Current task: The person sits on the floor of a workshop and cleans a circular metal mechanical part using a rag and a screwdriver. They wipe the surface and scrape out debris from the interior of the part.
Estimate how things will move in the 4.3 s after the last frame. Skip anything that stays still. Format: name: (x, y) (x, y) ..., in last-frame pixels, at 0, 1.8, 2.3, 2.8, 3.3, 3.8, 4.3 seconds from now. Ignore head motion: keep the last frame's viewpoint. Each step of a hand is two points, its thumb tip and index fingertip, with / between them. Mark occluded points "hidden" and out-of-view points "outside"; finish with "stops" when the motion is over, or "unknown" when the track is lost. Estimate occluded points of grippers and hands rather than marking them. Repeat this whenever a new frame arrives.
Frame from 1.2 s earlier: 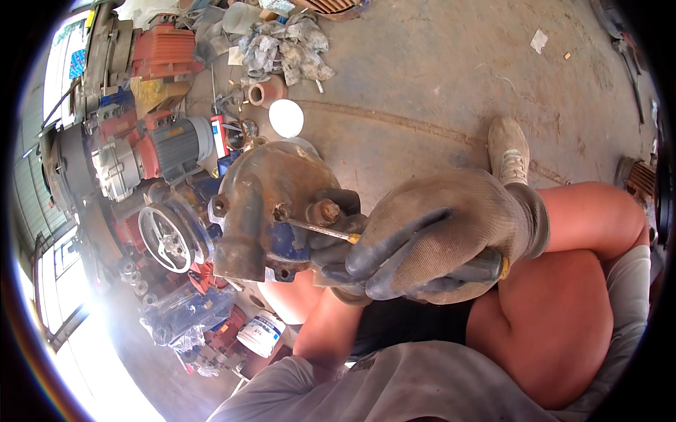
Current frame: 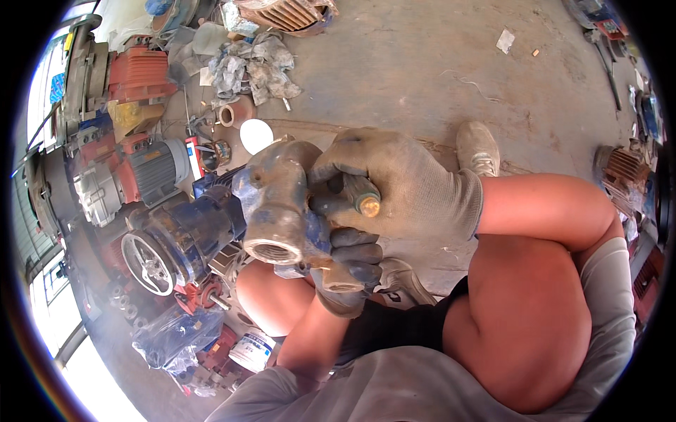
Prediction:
rusty blue metal pump housing: (285, 206) (299, 196) (303, 204) (306, 200) (341, 200) (358, 191) (389, 194)
screwdriver with dark handle and yellow cap: (356, 191) (356, 215) (387, 158) (370, 187) (388, 180) (430, 129) (417, 169)
left hand: (316, 210)/(332, 215) (331, 203)/(354, 202) (337, 208)/(346, 209) (324, 218)/(358, 213) (337, 226)/(366, 212) (346, 225)/(372, 209) (377, 219)/(400, 216)
right hand: (337, 210)/(324, 177) (346, 220)/(347, 187) (367, 187)/(372, 159) (355, 214)/(352, 188) (356, 211)/(367, 188) (394, 147)/(405, 138) (408, 194)/(390, 160)

